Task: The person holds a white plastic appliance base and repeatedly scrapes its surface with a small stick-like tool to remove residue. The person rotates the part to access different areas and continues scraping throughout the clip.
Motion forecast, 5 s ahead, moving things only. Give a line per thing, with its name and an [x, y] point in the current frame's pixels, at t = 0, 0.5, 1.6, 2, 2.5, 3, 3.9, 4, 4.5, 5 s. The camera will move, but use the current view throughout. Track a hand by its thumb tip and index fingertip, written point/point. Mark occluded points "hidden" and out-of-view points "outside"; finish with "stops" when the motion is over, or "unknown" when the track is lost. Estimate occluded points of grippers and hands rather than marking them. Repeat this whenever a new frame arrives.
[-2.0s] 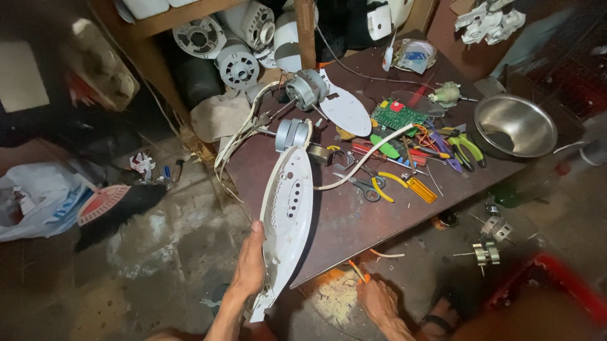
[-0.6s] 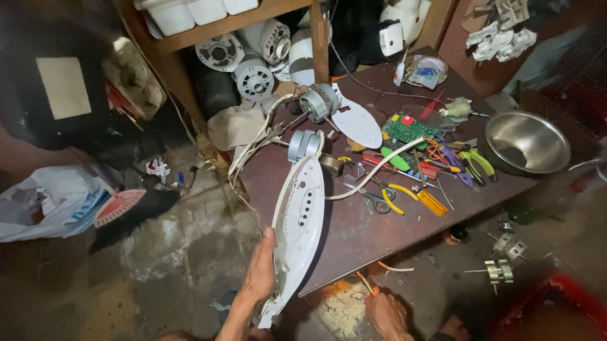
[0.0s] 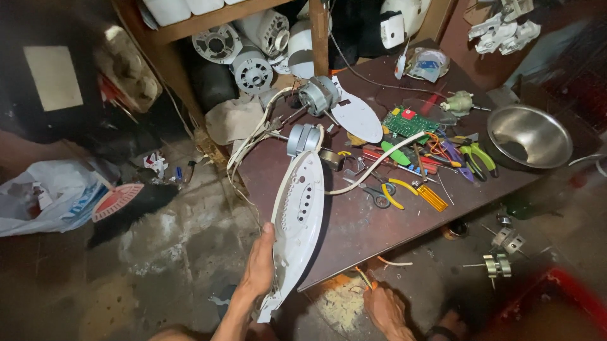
left hand: [269, 224]/[299, 228] [269, 225]/[297, 222] [268, 224]/[296, 222] [268, 225]/[296, 221] [269, 224]/[293, 220] [269, 224]/[291, 218] [268, 224]/[286, 219] [269, 224]/[287, 218] [269, 224]/[288, 218] [269, 224]/[296, 222]

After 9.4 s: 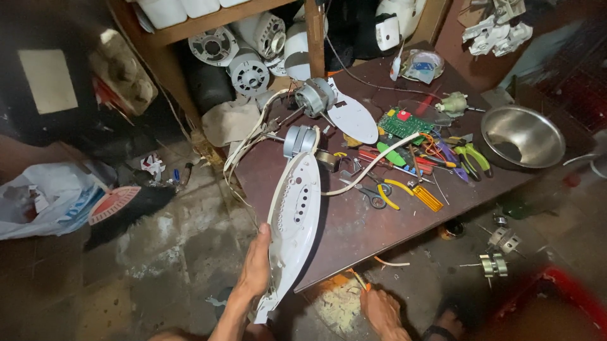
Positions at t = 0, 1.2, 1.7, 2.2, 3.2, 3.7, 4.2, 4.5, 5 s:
left hand: [264, 225]/[291, 221] [266, 224]/[293, 223] [266, 224]/[289, 221] [266, 224]/[295, 226] [265, 225]/[280, 219] [265, 225]/[278, 218] [266, 223]/[290, 220] stops

